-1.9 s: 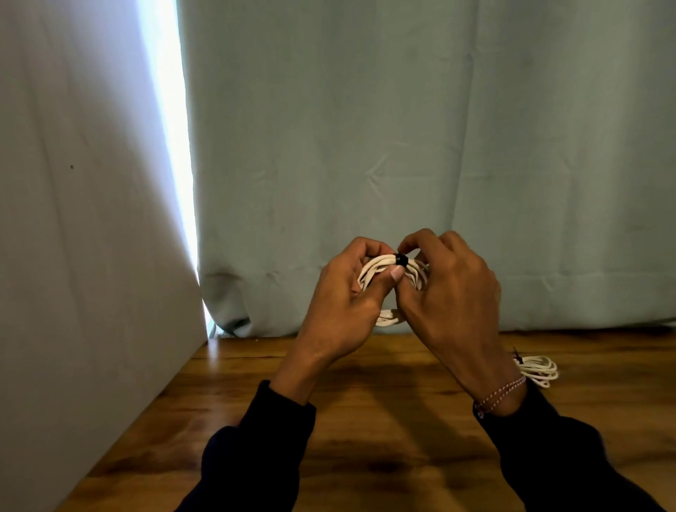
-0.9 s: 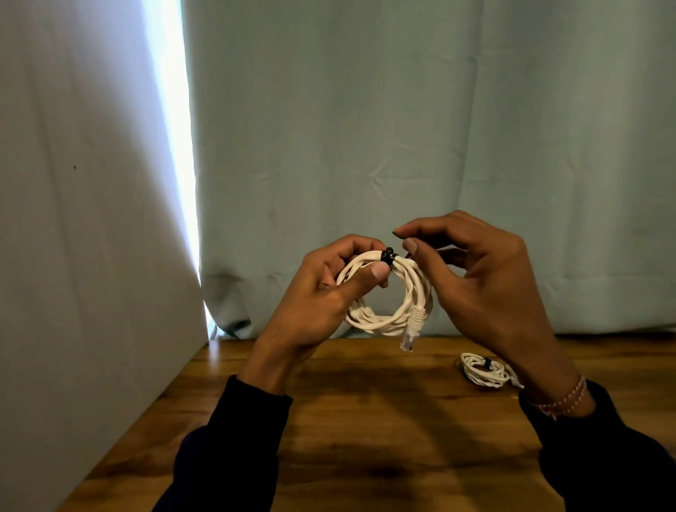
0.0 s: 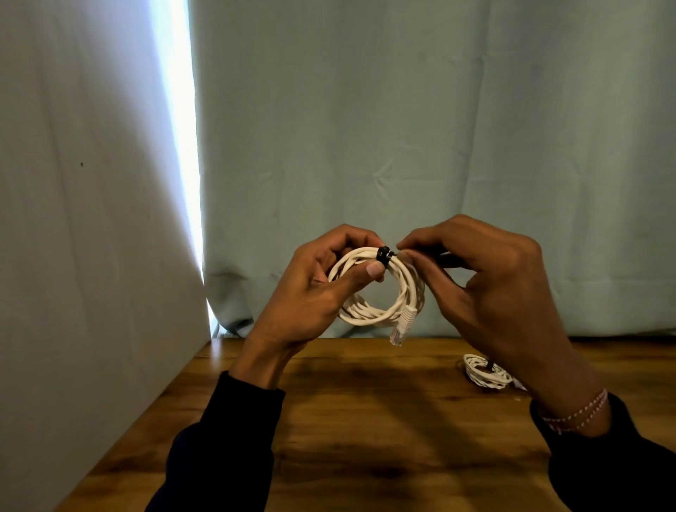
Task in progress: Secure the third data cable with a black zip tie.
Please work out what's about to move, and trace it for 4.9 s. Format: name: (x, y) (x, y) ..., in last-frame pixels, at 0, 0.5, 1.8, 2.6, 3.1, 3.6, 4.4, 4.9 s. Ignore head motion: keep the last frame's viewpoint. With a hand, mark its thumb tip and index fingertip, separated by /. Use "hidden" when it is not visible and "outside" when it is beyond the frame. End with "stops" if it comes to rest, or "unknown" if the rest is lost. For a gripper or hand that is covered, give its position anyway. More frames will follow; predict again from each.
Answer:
coiled white ethernet cable with black tie: (376, 287) (381, 291) (381, 296) (376, 289) (379, 293) (371, 307) (390, 288) (387, 276)
left hand: (381, 263)/(386, 250) (389, 270)/(393, 253) (393, 283)/(399, 263) (389, 267)/(387, 250) (385, 267)/(380, 250) (369, 270)/(369, 271) (376, 250)/(375, 255) (373, 254)/(381, 266)
right hand: (404, 257)/(402, 237) (422, 269)/(411, 261) (415, 275)/(408, 280) (392, 278)/(373, 264) (390, 281)/(378, 266) (381, 295)/(370, 273) (392, 265)/(384, 269) (393, 264)/(385, 247)

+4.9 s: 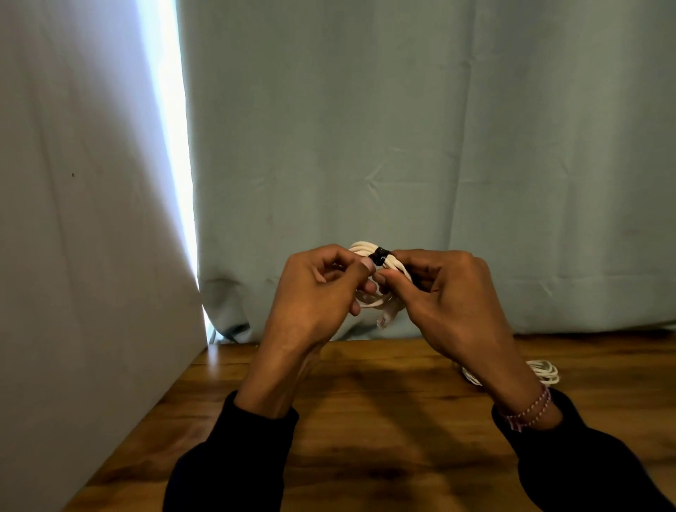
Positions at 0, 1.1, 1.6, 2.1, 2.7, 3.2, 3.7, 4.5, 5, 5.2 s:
coiled white ethernet cable with black tie: (378, 279) (374, 278) (375, 284) (376, 274) (374, 271) (367, 275) (338, 271) (371, 282) (366, 284) (357, 273)
left hand: (364, 258)/(372, 269) (366, 255)/(373, 270) (364, 265)/(360, 268) (347, 271)/(363, 283) (359, 265)/(365, 269) (345, 263)/(360, 270) (317, 252)/(329, 255) (363, 268)/(368, 266) (351, 259)/(362, 257) (326, 238)/(352, 244)
right hand: (383, 267)/(376, 250) (385, 261)/(374, 263) (388, 262)/(376, 268) (403, 249)/(384, 258) (398, 255)/(383, 261) (391, 257)/(380, 257) (353, 304)/(347, 289) (366, 290)/(381, 300) (366, 293)/(367, 291) (377, 282)/(391, 245)

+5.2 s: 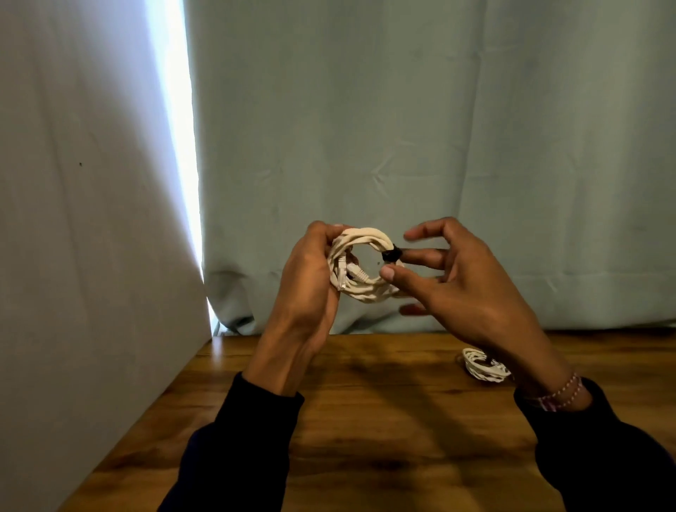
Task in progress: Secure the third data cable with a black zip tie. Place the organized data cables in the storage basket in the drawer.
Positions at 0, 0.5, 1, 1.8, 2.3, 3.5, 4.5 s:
coiled white ethernet cable with black tie: (365, 265) (376, 272) (368, 285) (369, 289) (382, 291) (495, 386) (503, 413)
smooth coiled white cable with black tie: (548, 368) (548, 368) (548, 368) (548, 368) (548, 368) (548, 368) (570, 379)
left hand: (334, 229)/(361, 235) (352, 254)/(361, 268) (358, 275)/(349, 260) (351, 268)/(352, 257) (367, 265)/(367, 262) (472, 379)/(466, 379) (484, 370)/(473, 382)
right hand: (386, 274)/(399, 237) (409, 282)/(381, 259) (376, 290)/(385, 274) (373, 288)/(386, 280) (388, 273)/(383, 258) (533, 373)/(530, 370) (562, 375)/(561, 379)

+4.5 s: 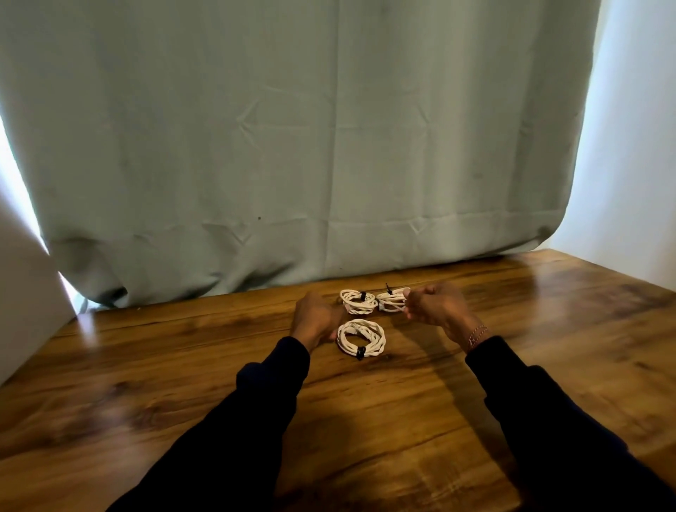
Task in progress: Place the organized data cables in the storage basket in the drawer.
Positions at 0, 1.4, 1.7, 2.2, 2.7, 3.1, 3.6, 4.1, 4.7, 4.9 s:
small coiled white cable with black tie: (358, 302) (356, 289) (380, 278) (472, 281) (648, 347) outside outside outside outside outside
smooth coiled white cable with black tie: (393, 300) (397, 280) (432, 277) (555, 280) outside outside outside outside outside outside
left hand: (349, 305)/(340, 317) (353, 297)/(346, 287) (374, 289)/(368, 280) (453, 289)/(454, 281) (621, 350)/(621, 340) outside outside outside outside outside
right hand: (406, 299)/(407, 303) (404, 289)/(408, 277) (441, 289)/(442, 281) (573, 293)/(567, 287) outside outside outside outside outside outside

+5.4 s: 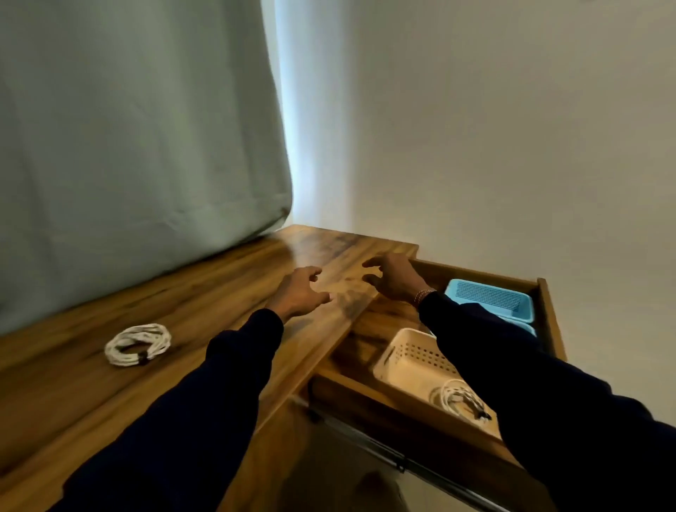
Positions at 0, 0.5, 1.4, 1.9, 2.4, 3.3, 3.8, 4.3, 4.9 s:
coiled white ethernet cable with black tie: (138, 344) (138, 344) (181, 319) (326, 269) (448, 250) (490, 263) (488, 264) (499, 259) (556, 274)
left hand: (334, 296)/(318, 268) (156, 331)/(158, 296) (149, 345)/(147, 335) (290, 293)/(289, 279) (397, 277)/(396, 267) (446, 295)/(440, 295) (445, 296)/(440, 295) (443, 292)/(441, 296) (553, 337)/(515, 320)
right hand: (363, 277)/(363, 266) (241, 307)/(244, 294) (208, 313)/(215, 305) (339, 273)/(336, 269) (450, 262)/(452, 268) (494, 293)/(497, 299) (487, 298)/(502, 304) (503, 305)/(506, 309) (573, 354)/(560, 334)

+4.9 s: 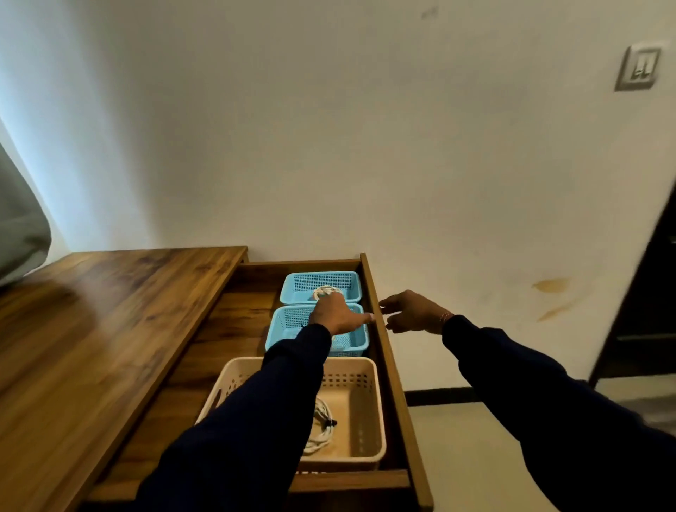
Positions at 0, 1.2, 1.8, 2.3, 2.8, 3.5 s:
wooden drawer: (280, 354) (252, 359) (241, 344) (214, 353) (201, 355) (199, 352)
left hand: (376, 316)/(345, 308) (329, 349)/(321, 314) (264, 364)/(208, 313) (233, 369)/(156, 332) (207, 379)/(154, 352) (204, 374)/(153, 353)
right hand: (394, 324)/(383, 308) (337, 336)/(315, 318) (270, 366)/(260, 298) (221, 365)/(171, 316) (196, 373)/(173, 319) (192, 371)/(177, 321)

